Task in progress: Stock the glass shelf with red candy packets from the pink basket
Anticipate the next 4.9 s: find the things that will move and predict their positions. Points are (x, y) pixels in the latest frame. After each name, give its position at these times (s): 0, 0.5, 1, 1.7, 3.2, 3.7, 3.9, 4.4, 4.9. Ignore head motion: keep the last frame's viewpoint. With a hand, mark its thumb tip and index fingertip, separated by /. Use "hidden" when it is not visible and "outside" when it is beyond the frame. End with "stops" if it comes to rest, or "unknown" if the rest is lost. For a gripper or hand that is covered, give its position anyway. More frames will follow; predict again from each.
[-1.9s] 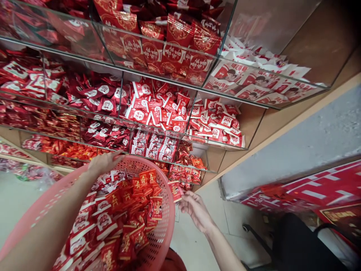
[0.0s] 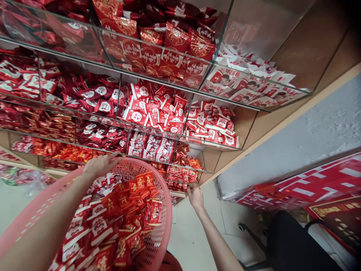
pink plastic basket: (102, 220) (102, 211) (103, 209) (99, 221) (101, 220) (102, 215) stops
red candy packet: hidden hidden hidden (181, 182) (155, 209) stops
right hand: (190, 188)/(188, 187) (190, 177)/(189, 170) (186, 171)/(187, 170) (178, 190)/(178, 178) (155, 196)/(151, 188) (191, 178)/(191, 174) (192, 176)/(191, 174) (191, 175)/(189, 174) (197, 186)/(196, 185)

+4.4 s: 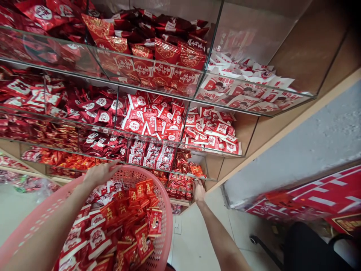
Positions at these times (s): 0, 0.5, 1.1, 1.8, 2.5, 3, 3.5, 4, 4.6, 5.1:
pink plastic basket: (100, 225) (99, 225) (95, 235) (96, 233) (99, 227) (99, 224) (99, 226) (98, 228) (94, 237) (94, 237)
red candy packet: hidden (191, 193) (157, 224) (137, 247) hidden hidden hidden hidden hidden hidden
red candy packet: hidden hidden hidden hidden hidden hidden hidden (184, 196) (150, 225) (142, 245)
right hand: (194, 183)/(192, 181) (199, 195)/(198, 194) (166, 214)/(164, 215) (130, 253)/(123, 259) (198, 187)/(195, 184) (193, 189)/(195, 187) (199, 190)/(196, 186) (192, 190)/(192, 193) (158, 225)/(153, 215) (152, 248)/(150, 256)

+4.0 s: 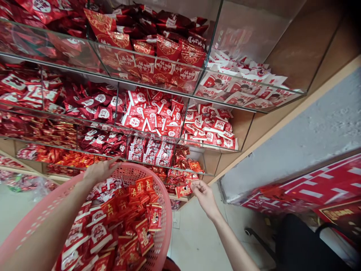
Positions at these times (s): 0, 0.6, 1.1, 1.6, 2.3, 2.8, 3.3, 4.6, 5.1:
pink plastic basket: (100, 223) (96, 231) (96, 231) (100, 226) (101, 224) (100, 224) (102, 223) (97, 233) (97, 233)
red candy packet: (183, 190) (151, 219) (144, 237) (144, 244) (144, 247) (144, 247) (144, 247) hidden hidden
right hand: (191, 184)/(191, 187) (159, 217)/(155, 208) (153, 239)/(152, 246) (148, 223)/(142, 223) (192, 186)/(193, 184) (191, 187)/(192, 184) (198, 189)/(194, 186) (159, 212)/(167, 219) (155, 224)/(159, 212)

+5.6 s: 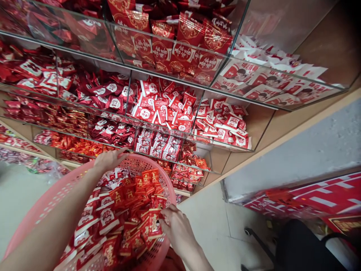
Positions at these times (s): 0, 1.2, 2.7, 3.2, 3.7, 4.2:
red candy packet: hidden hidden (158, 205) (155, 199) (143, 222) (130, 234)

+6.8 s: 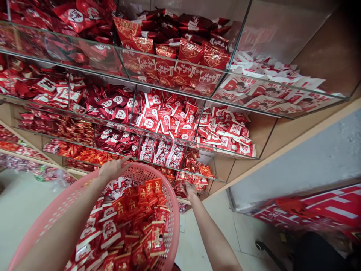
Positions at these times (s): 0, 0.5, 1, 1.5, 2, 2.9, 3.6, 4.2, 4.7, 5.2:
red candy packet: hidden (188, 188) (151, 239) (148, 223) (143, 228) (140, 246) hidden hidden hidden hidden
right hand: (185, 179)/(184, 182) (194, 190)/(196, 191) (161, 226)/(155, 213) (152, 229)/(153, 217) (141, 236)/(143, 217) (133, 261)/(132, 258) (191, 188)/(186, 182) (190, 183)/(187, 183) (187, 184)/(186, 186) (192, 183)/(191, 185)

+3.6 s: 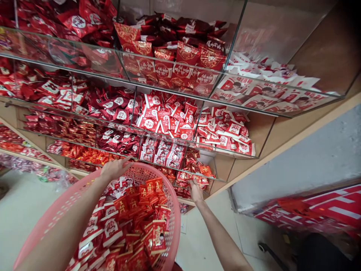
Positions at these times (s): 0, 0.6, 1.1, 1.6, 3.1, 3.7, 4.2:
right hand: (191, 188)/(187, 182) (191, 183)/(188, 183) (187, 184)/(187, 186) (193, 183)/(191, 184) (185, 182)/(184, 183) (191, 177)/(189, 180) (190, 178)/(188, 180)

